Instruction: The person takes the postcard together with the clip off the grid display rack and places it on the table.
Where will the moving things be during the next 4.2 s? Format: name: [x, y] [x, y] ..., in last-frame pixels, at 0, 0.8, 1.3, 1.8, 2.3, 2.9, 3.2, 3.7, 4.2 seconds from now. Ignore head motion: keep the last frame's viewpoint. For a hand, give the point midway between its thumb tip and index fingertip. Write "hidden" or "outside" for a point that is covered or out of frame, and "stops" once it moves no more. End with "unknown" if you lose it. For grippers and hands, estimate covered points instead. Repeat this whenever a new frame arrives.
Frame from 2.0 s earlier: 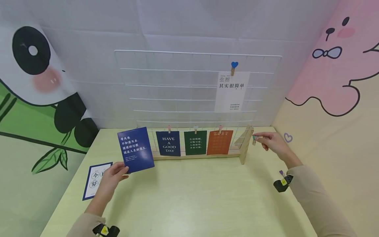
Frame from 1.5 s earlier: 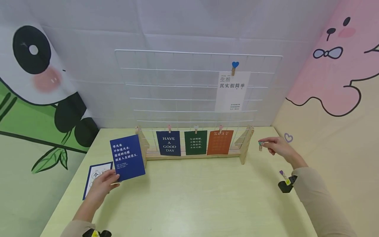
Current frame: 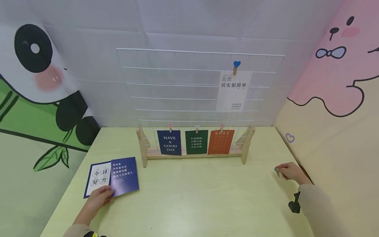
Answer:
left hand: [110, 190] [109, 190] [108, 186] [109, 170] [115, 156] [132, 142] [137, 140] [144, 138] [152, 136]
right hand: [270, 169] [272, 176] [275, 175] [271, 165] [262, 152] [254, 142] [250, 140] [242, 137] [238, 132]

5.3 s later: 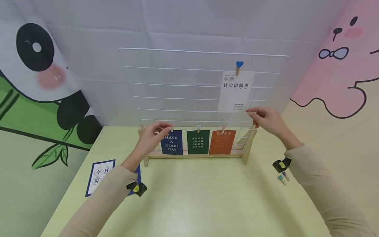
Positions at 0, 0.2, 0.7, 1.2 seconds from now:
left hand: [166, 127] [168, 125] [177, 119] [183, 116]
right hand: [242, 114] [242, 110] [244, 101] [246, 90]

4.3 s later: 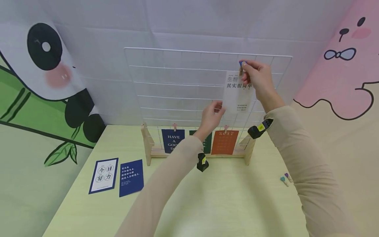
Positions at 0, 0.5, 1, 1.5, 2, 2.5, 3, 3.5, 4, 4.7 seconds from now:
white postcard with black Chinese text: [239, 92] [239, 93] [237, 95] [232, 99] [224, 103] [220, 107] [215, 115] [208, 120] [198, 127] [186, 139]
blue heart clip: [241, 67] [241, 67] [243, 65] [246, 66] [246, 72] [246, 81] [246, 93] [248, 103] [249, 112] [251, 124]
left hand: [219, 106] [218, 106] [216, 109] [211, 112] [204, 117] [201, 120] [196, 127] [190, 134] [181, 140] [170, 152]
right hand: [236, 63] [235, 64] [236, 61] [240, 62] [240, 69] [239, 77] [240, 89] [241, 100] [242, 108] [244, 121]

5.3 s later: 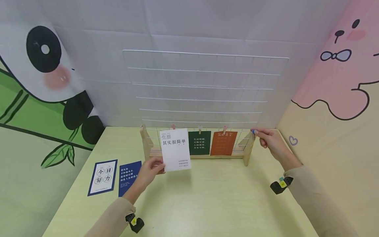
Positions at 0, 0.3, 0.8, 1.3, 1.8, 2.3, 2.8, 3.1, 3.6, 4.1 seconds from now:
white postcard with black Chinese text: [175, 150] [172, 155] [167, 164] [163, 170] [162, 175] [161, 179] [158, 181] stops
blue heart clip: [253, 134] [256, 138] [260, 145] [263, 149] [267, 157] [267, 165] [270, 173] [271, 177] [272, 179] [271, 180]
left hand: [160, 163] [156, 169] [151, 176] [147, 181] [146, 186] [145, 190] [143, 192] [142, 193] stops
right hand: [246, 130] [248, 135] [253, 142] [256, 146] [260, 152] [261, 161] [263, 169] [264, 174] [264, 178] [266, 178]

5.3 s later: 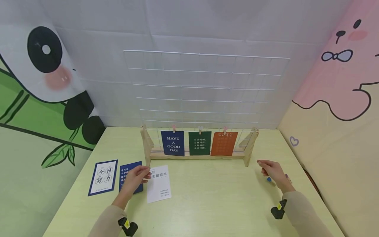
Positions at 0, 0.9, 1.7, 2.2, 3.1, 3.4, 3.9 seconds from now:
left hand: [145, 168] [155, 163] [161, 158] [161, 155] [160, 148] stops
right hand: [252, 161] [233, 155] [221, 152] [212, 147] [199, 142] [195, 140] [188, 137]

